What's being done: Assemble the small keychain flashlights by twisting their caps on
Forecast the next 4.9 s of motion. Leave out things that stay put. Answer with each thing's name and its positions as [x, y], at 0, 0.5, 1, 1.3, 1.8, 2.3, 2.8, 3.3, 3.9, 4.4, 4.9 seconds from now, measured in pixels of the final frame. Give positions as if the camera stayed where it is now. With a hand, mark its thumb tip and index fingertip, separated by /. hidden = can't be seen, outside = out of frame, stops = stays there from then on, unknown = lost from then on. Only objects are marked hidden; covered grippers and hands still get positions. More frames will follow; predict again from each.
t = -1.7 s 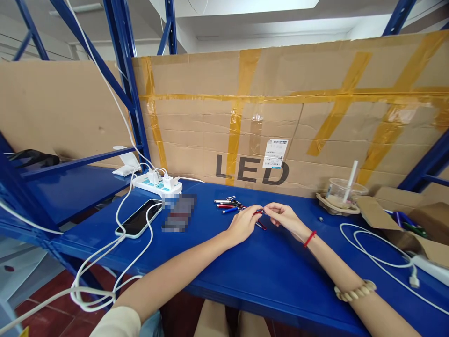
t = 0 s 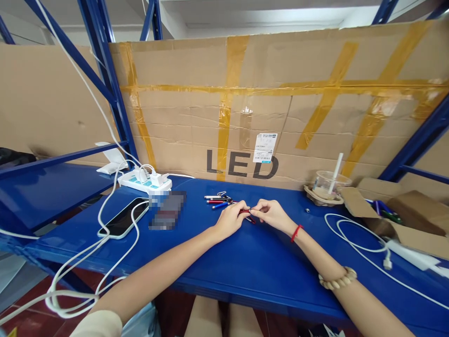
left hand: [249, 212]/[247, 215] [249, 210]/[250, 209] [251, 211]/[256, 206] [251, 211]/[253, 209] [250, 211]/[254, 210] [250, 209]/[255, 209] [250, 208]/[254, 208] [249, 206]/[252, 210] [248, 207]/[251, 213] stops
right hand: [249, 212]/[253, 215] [251, 208]/[251, 210] [253, 208]/[252, 210] [252, 208]/[252, 211] [252, 209]/[252, 211] [251, 207]/[253, 209] [251, 206]/[251, 206] stops

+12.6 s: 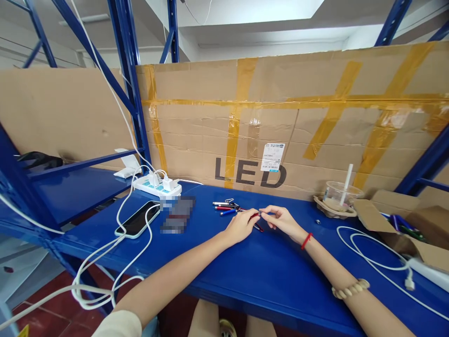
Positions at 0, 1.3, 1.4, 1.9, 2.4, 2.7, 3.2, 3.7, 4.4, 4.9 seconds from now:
right hand: [261, 214]/[259, 214] [263, 217]/[265, 217] [262, 219]/[266, 220] [259, 220]/[265, 224] [260, 219]/[265, 222] [260, 219]/[265, 221] [260, 216]/[266, 223] [258, 213]/[258, 217] [258, 213]/[256, 210] [261, 215]/[261, 215]

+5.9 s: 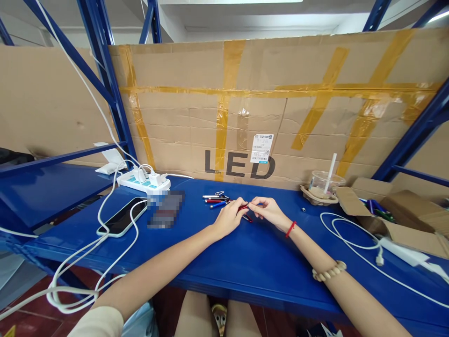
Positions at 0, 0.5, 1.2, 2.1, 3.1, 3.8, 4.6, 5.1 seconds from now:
small flashlight cap: hidden hidden hidden [252, 199] [252, 208] [249, 202] hidden hidden
right hand: [249, 205]/[250, 209] [247, 203]/[247, 204] [247, 203]/[245, 203] [255, 198]/[252, 198] [251, 210]/[254, 211] [249, 203]/[250, 203] [250, 213]/[254, 216] [248, 212]/[254, 214]

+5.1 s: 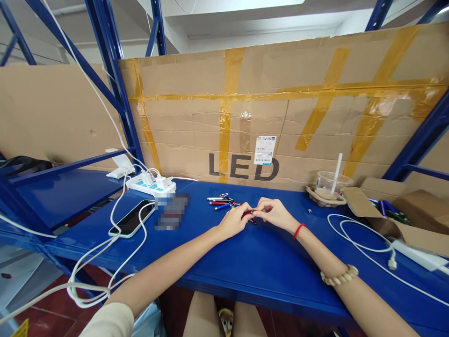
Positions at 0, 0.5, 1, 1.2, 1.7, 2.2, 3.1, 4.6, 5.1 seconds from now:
left hand: [254, 213]/[251, 216] [253, 213]/[251, 214] [254, 213]/[252, 214] [254, 213]/[253, 213] [254, 213]/[253, 213] [254, 213]/[254, 213] [253, 210]/[254, 211] [252, 210]/[257, 206] [249, 206]/[253, 206]
right hand: [252, 213]/[258, 216] [252, 214]/[255, 214] [253, 213]/[255, 214] [253, 212]/[255, 213] [254, 212]/[255, 213] [253, 212]/[255, 213] [254, 209]/[255, 209] [252, 206]/[257, 213] [252, 204]/[251, 201]

